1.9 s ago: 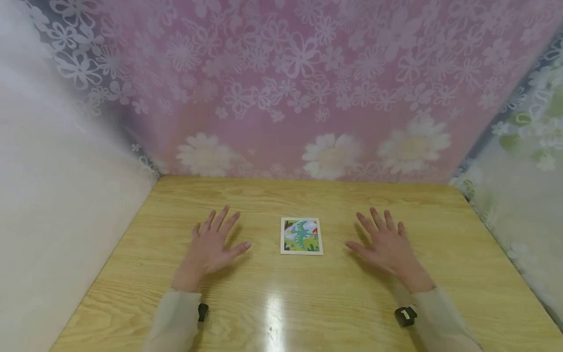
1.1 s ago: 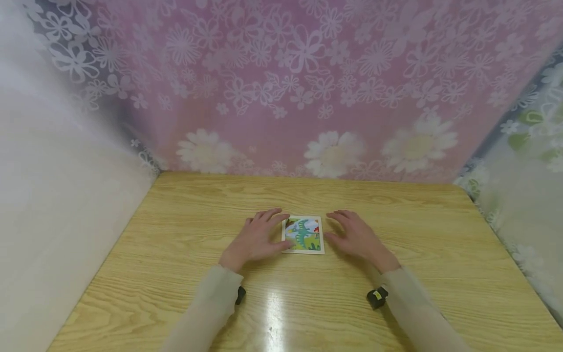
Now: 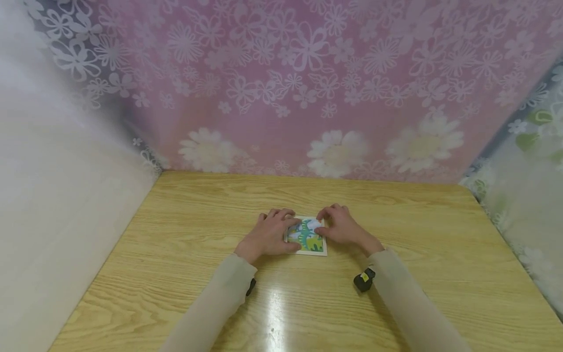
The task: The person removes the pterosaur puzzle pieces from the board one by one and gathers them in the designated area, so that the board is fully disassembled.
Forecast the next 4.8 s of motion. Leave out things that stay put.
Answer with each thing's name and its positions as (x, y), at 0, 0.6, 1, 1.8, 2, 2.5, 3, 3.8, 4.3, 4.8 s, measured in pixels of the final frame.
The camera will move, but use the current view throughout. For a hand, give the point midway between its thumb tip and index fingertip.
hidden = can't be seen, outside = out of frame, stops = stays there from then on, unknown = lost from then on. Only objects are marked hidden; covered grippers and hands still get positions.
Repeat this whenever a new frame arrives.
white and pale blue puzzle piece: (315, 224) (315, 224) (314, 224) (324, 221) (336, 219) (346, 219) stops
right hand: (322, 225) (322, 225) (323, 223) (333, 215) (344, 215) (353, 215) (344, 219) (323, 235) stops

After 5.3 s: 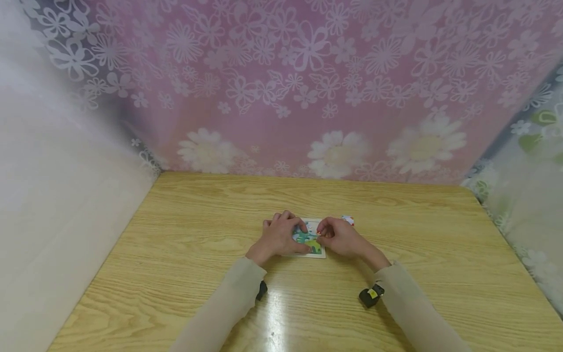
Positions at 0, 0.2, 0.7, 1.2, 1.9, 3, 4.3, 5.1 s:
teal, white and red puzzle piece: (313, 237) (312, 236) (313, 236) (313, 237) (341, 229) (363, 223) stops
right hand: (324, 236) (324, 235) (323, 232) (323, 232) (351, 225) (372, 217) (332, 239) (321, 246)

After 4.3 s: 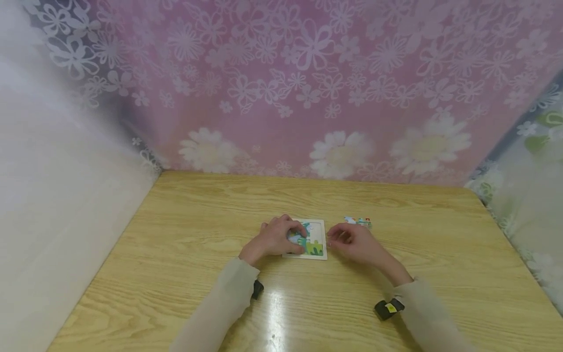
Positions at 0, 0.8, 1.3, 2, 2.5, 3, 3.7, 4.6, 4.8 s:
green leafy corner puzzle piece: (317, 249) (314, 248) (315, 247) (329, 240) (348, 238) (367, 233) (382, 227) stops
right hand: (334, 240) (322, 247) (323, 245) (336, 235) (354, 231) (375, 226) (389, 220) stops

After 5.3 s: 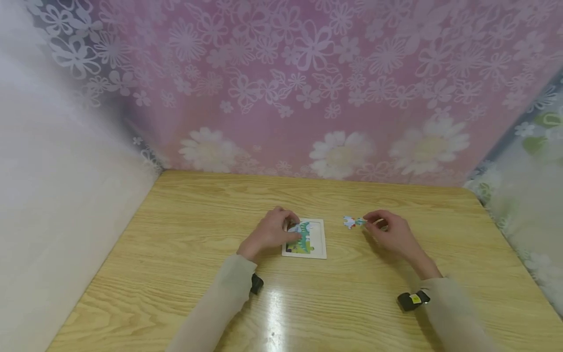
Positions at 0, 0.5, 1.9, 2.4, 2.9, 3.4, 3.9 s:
right hand: (370, 221) (340, 224) (317, 226) (314, 223) stops

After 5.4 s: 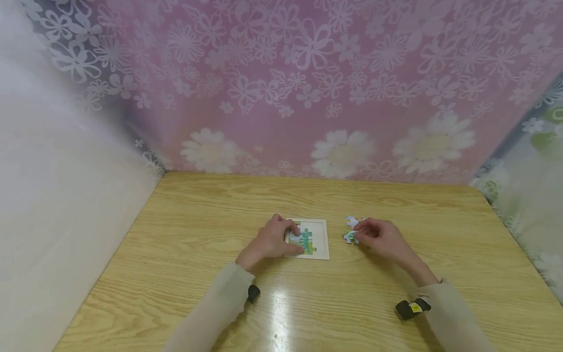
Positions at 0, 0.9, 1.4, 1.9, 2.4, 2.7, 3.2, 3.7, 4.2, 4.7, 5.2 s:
teal pterosaur body puzzle piece: (306, 238) (306, 238) (306, 238) (306, 238) (306, 238) (304, 237) (303, 237) (304, 236) (305, 234) (307, 235) (328, 233)
right hand: (360, 233) (362, 233) (348, 229) (327, 228) (315, 231) (311, 233) (311, 233) (310, 233) (312, 232) (315, 229) (335, 224)

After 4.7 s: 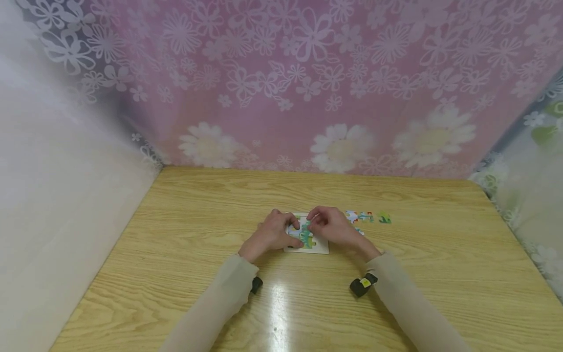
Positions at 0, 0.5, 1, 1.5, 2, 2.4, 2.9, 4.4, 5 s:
teal pterosaur body puzzle piece: (306, 230) (327, 228) (356, 230) (371, 233) stops
right hand: (315, 224) (335, 219) (363, 222) (377, 226) (377, 226) (377, 225) (370, 223) (314, 243) (314, 242)

